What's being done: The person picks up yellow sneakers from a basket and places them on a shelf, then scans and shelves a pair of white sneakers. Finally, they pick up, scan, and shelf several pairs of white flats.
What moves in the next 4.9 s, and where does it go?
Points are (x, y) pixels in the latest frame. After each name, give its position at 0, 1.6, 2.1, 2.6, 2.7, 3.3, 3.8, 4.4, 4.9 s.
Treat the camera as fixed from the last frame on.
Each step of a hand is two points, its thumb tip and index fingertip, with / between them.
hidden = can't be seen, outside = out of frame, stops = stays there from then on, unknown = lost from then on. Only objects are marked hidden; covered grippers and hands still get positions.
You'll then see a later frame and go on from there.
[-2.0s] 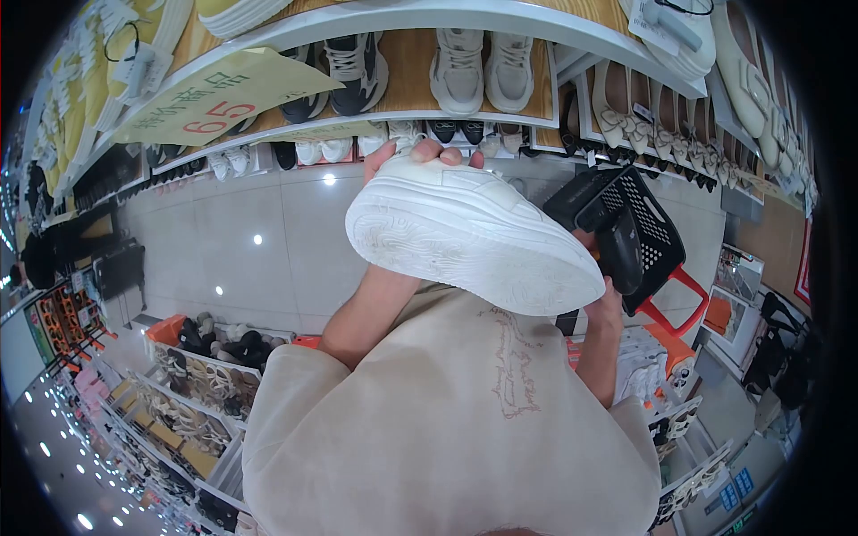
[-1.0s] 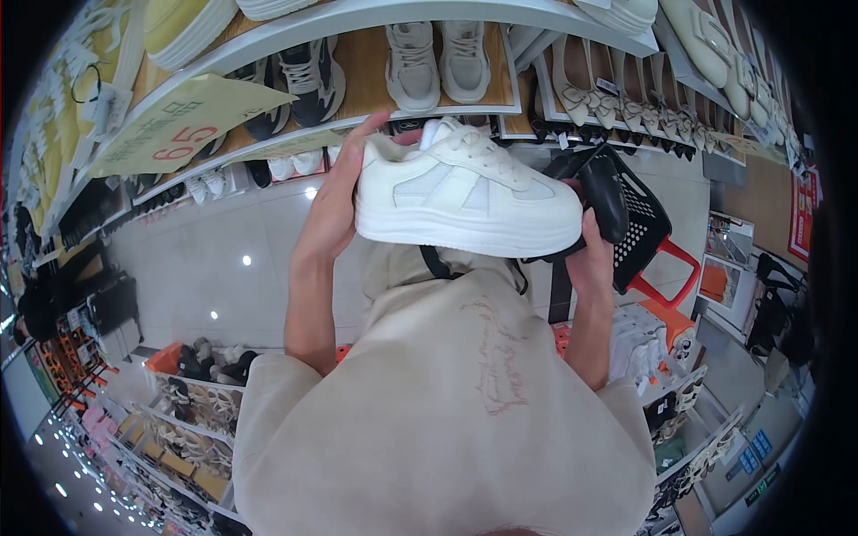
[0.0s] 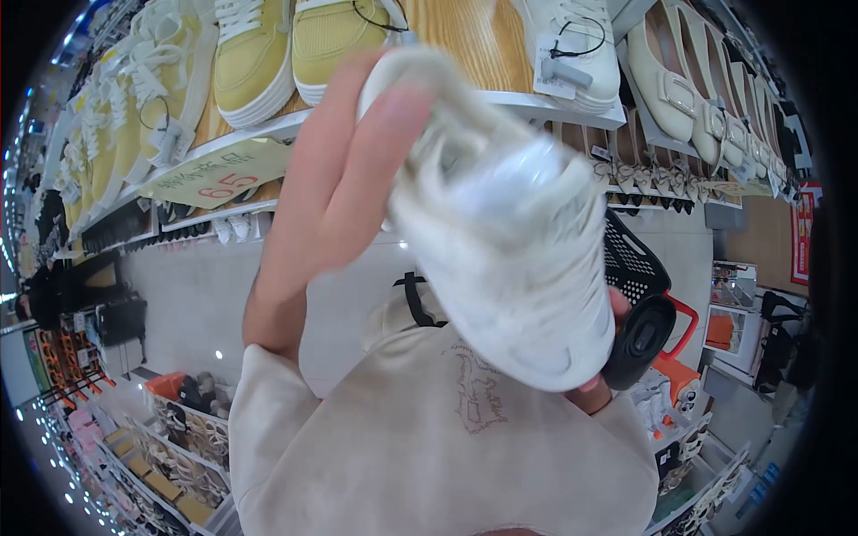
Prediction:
white sneaker: (503, 228) (453, 61) (458, 128) stops
white sneaker with tag: (570, 47) (570, 47) (616, 182) (567, 247) (552, 263) (505, 268) (494, 279) (478, 278) (486, 275)
black barcode scanner: (639, 340) (627, 203) (634, 277) (609, 320) (602, 328) (581, 279) (592, 311) (576, 306) (579, 306)
left hand: (423, 106)/(429, 72) (641, 24)/outside (672, 201)/(673, 133) (557, 278)/(510, 191) (549, 293)/(501, 197) (505, 305)/(472, 217) (494, 304)/(473, 260) (481, 304)/(456, 289) (485, 303)/(474, 288)
right hand: (586, 359)/(555, 286) (591, 183)/(606, 145) (594, 250)/(636, 216) (590, 329)/(567, 315) (582, 335)/(564, 318) (554, 286)/(561, 269) (549, 311)/(557, 285) (525, 325)/(540, 285) (525, 319)/(541, 288)

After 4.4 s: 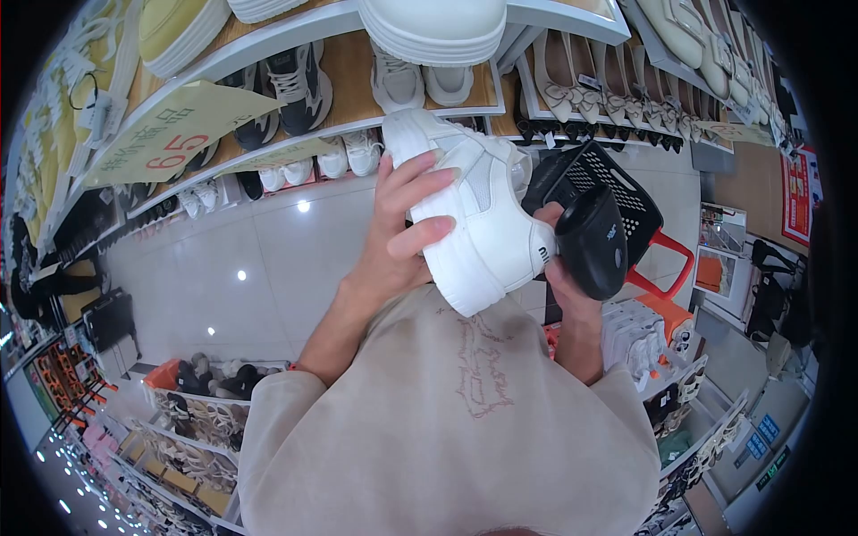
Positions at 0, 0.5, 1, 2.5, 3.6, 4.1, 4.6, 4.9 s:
white sneaker with tag: (469, 212) (478, 208) (466, 179) (382, 221) (373, 243) (376, 251) (400, 191) (475, 209)
black barcode scanner: (593, 241) (593, 241) (549, 275) (566, 162) (498, 276) (536, 302) (581, 261) (625, 249)
left hand: (476, 242)/(445, 225) (480, 242)/(467, 224) (404, 161)/(432, 150) (341, 191)/(420, 194) (340, 213)/(412, 233) (332, 220)/(413, 239) (425, 247)/(469, 208) (469, 286)/(479, 218)
right hand: (533, 265)/(546, 216) (529, 258)/(546, 220) (520, 284)/(525, 252) (515, 174)/(528, 122) (516, 292)/(518, 259) (514, 322)/(506, 276) (508, 276)/(528, 210) (602, 250)/(583, 208)

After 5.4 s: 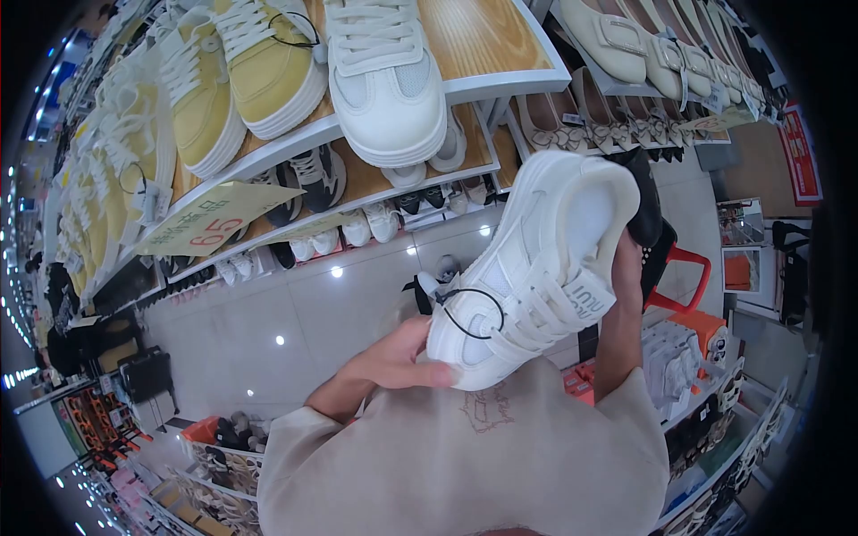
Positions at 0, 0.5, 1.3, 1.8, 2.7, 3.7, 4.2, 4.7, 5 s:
white sneaker: (386, 78) (386, 78) (386, 78) (386, 77) (385, 75) (384, 61) (395, 55) (401, 56) (472, 203)
white sneaker with tag: (534, 268) (515, 67) (497, 50) (496, 46) (494, 39) (492, 36) (505, 48) (508, 54) (572, 157)
black barcode scanner: (641, 198) (645, 199) (607, 165) (603, 161) (596, 155) (598, 160) (590, 165) (592, 191) (654, 306)
left hand: (449, 378)/(475, 325) (524, 121)/(567, 137) outside unknown
right hand: (602, 213)/(598, 190) (602, 180)/(618, 127) (545, 161)/(569, 94) unknown

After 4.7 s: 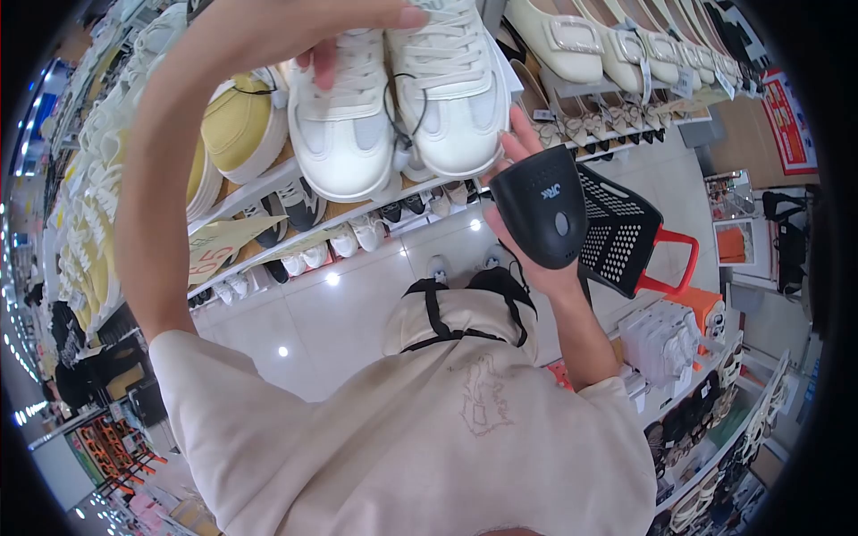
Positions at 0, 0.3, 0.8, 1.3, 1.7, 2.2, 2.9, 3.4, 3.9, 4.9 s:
white sneaker: (342, 107) (385, 236) (574, 297) (595, 257) (563, 242) (541, 242) (536, 236) stops
white sneaker with tag: (449, 80) (480, 171) (603, 252) (605, 225) (562, 217) (550, 222) stops
black barcode scanner: (539, 206) (614, 308) (683, 314) (667, 301) (638, 274) (628, 276) (661, 301) (699, 273) (657, 252) (644, 233)
white flat with bow: hidden hidden (500, 114) (500, 114) (500, 114) (500, 114) (500, 114) (500, 114) (502, 112) (549, 187)
left hand: (441, 24)/(395, 27) (489, 169)/(482, 129) (638, 266)/(631, 254) (622, 228)/(615, 229) (578, 222)/(570, 223) (556, 232)/(550, 228) (625, 262)/(625, 264) (636, 264)/(634, 262) (551, 153)/(536, 135) (561, 197)/(573, 190)
right hand: (488, 211)/(507, 135) (576, 317)/(593, 264) (664, 314)/(669, 297) (660, 299)/(662, 290) (636, 277)/(636, 270) (624, 278)/(625, 271) (657, 309)/(659, 297) (688, 274)/(687, 269) (653, 263)/(654, 250) (639, 246)/(637, 235)

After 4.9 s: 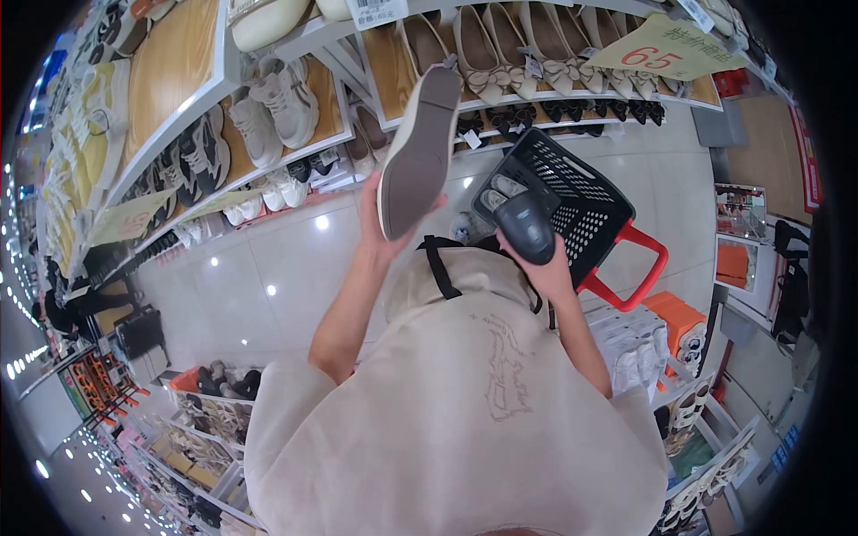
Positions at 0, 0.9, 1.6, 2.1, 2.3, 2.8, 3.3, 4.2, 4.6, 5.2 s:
black barcode scanner: (526, 226) (528, 191) (514, 187) (531, 202) (553, 204) (620, 209) (597, 229) (607, 228) (621, 242) (628, 238)
white flat with bow: (418, 154) (454, 210) (432, 189) (483, 160) (499, 156) (564, 172) (531, 194) (545, 216) (564, 224) (575, 204)
white flat with buckle: (342, 7) (342, 7) (342, 7) (342, 7) (342, 7) (342, 7) outside (484, 189) (503, 197) (442, 200)
left hand: (379, 170)/(412, 160) (389, 259)/(458, 223) (430, 276)/(438, 208) (498, 256)/(469, 190) (508, 272)/(487, 196) (402, 47)/outside (361, 25)/outside (380, 316)/(427, 201) (429, 342)/(456, 237) (440, 284)/(467, 204)
right hand: (511, 243)/(514, 227) (484, 204)/(493, 174) (474, 209)/(477, 165) (487, 211)/(507, 177) (505, 208)/(528, 175) (578, 221)/(576, 192) (554, 247)/(562, 206) (571, 240)/(571, 209) (582, 254)/(587, 220) (593, 253)/(577, 222)

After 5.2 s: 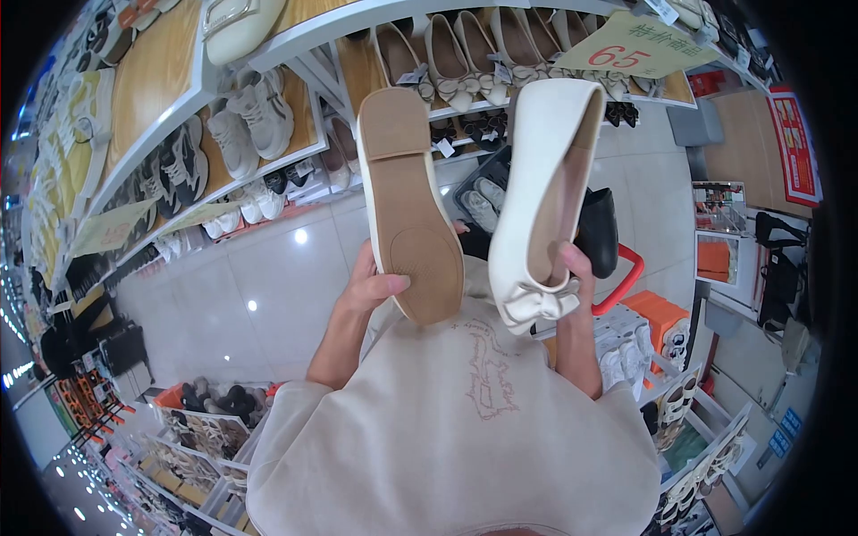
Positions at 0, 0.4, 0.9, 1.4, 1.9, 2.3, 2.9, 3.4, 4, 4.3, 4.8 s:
black barcode scanner: (598, 233) (565, 246) (559, 267) (524, 243) (524, 239) (598, 221) (594, 222) (572, 223) (565, 228) (571, 242) (568, 249)
white flat with bow: (544, 204) (504, 215) (479, 217) (476, 199) (481, 211) (534, 213) (529, 217) (511, 209) (506, 219) (515, 228) (512, 237)
white flat with buckle: (409, 204) (424, 208) (413, 210) (409, 206) (424, 210) (406, 216) (422, 220) (394, 167) (346, 118) (369, 105) (359, 84)
left hand: (406, 283)/(434, 206) (405, 298)/(432, 224) (401, 294)/(420, 235) (407, 292)/(426, 233) (426, 295)/(434, 230) (370, 295)/(416, 192) (388, 302)/(439, 208) (424, 234)/(397, 214) (377, 123)/(359, 137) (395, 103)/(375, 100) (379, 96)/(370, 90)
right hand: (562, 249)/(546, 221) (514, 270)/(526, 219) (495, 268)/(525, 220) (471, 265)/(495, 201) (479, 268)/(493, 227) (564, 259)/(532, 208) (571, 261)/(531, 218) (540, 245)/(532, 214) (535, 243)/(532, 218) (540, 255)/(540, 230) (533, 265)/(540, 235)

